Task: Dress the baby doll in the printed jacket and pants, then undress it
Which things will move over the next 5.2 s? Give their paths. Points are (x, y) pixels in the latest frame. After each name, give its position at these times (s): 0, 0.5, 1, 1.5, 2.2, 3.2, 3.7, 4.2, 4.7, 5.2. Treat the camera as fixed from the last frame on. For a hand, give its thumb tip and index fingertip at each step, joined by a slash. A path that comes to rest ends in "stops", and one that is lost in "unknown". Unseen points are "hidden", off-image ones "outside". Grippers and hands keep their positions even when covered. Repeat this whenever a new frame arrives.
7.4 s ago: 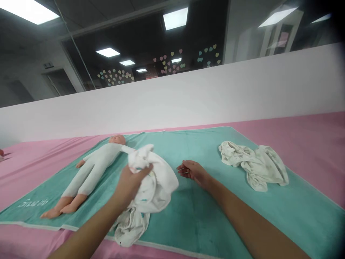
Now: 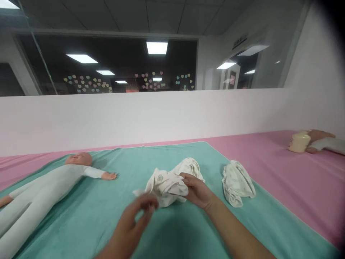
white printed baby jacket: (171, 183) (165, 188) (154, 178) (161, 183) (157, 178) (167, 182) (169, 180) (171, 204) (168, 214) (158, 189)
right hand: (183, 178)/(181, 181) (175, 175)/(169, 176) (170, 188)/(167, 185) (188, 172)/(187, 169) (200, 166)/(200, 170) unknown

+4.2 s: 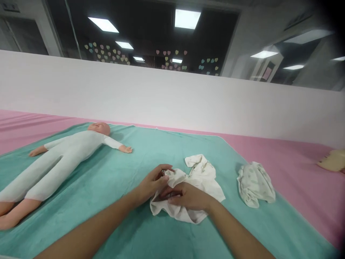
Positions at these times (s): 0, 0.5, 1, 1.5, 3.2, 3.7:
white printed baby jacket: (193, 189) (184, 196) (179, 172) (177, 177) (177, 175) (179, 174)
left hand: (168, 174)/(171, 168) (164, 179)/(169, 171) (145, 159)/(140, 162) unknown
right hand: (175, 205)/(167, 200) (197, 176)/(187, 164) (219, 164)/(216, 156) (208, 172)/(205, 170) (210, 163)/(212, 160) (214, 166)/(208, 158)

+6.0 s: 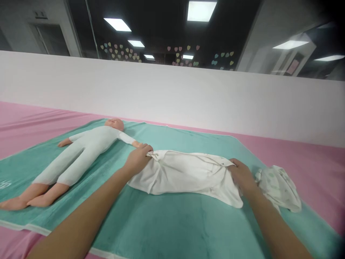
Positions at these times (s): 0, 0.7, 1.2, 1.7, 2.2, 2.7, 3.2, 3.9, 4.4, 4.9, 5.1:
white printed baby jacket: (188, 175) (191, 171) (189, 168) (185, 168) (182, 168) (183, 167) stops
left hand: (149, 155)/(152, 154) (135, 145)/(137, 142) (144, 151)/(150, 147) (149, 151)/(152, 143) (157, 153)/(154, 155) (162, 162)/(162, 152) (162, 160)/(162, 148) (161, 160)/(160, 152) (161, 158)/(161, 153) (163, 178)/(163, 174) (165, 173)/(161, 173)
right hand: (229, 166)/(226, 167) (236, 163)/(225, 162) (233, 155)/(230, 154) (225, 160)/(224, 154) (208, 166)/(206, 169) (207, 167)/(204, 158) (202, 169)/(200, 161) (191, 160)/(194, 166) (190, 159)/(188, 155) (189, 158)/(191, 148) (189, 158)/(191, 150)

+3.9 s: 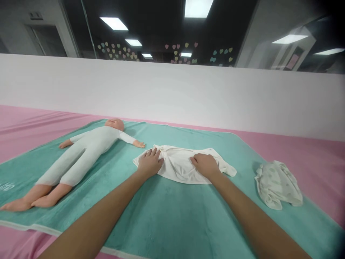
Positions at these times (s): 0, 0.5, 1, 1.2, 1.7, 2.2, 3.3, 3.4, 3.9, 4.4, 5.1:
left hand: (162, 159)/(161, 151) (162, 157)/(163, 152) (165, 176)/(164, 172) (166, 171)/(163, 171) (169, 168)/(164, 173) (176, 156)/(176, 150) (170, 149)/(172, 143) (170, 150)/(172, 142) (174, 149)/(173, 150) (186, 161)/(187, 154) (178, 153)/(175, 147)
right hand: (192, 157)/(196, 163) (191, 156)/(189, 153) (190, 156)/(192, 146) (190, 156)/(192, 148) (193, 158)/(187, 150) (191, 155)/(194, 146) (195, 153)/(198, 148) (196, 153)/(198, 147) (195, 153)/(195, 148) (188, 156)/(187, 149) (185, 153)/(186, 150)

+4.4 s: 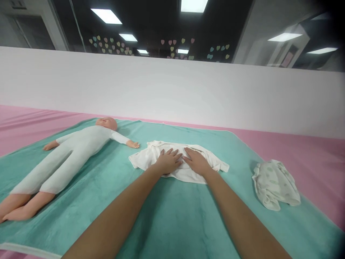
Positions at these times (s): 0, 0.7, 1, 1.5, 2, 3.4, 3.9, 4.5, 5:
left hand: (182, 161)/(183, 155) (174, 153)/(171, 147) (172, 151)/(173, 147) (170, 150)/(170, 147) (168, 180)/(173, 169) (149, 170)/(138, 176) (149, 175)/(134, 176) (163, 175)/(170, 169) (167, 177)/(170, 166)
right hand: (184, 157)/(184, 149) (181, 153)/(183, 150) (181, 148)/(184, 150) (177, 153)/(179, 147) (183, 173)/(183, 161) (236, 170)/(233, 171) (243, 170)/(236, 169) (184, 179)/(180, 165) (186, 175)/(183, 163)

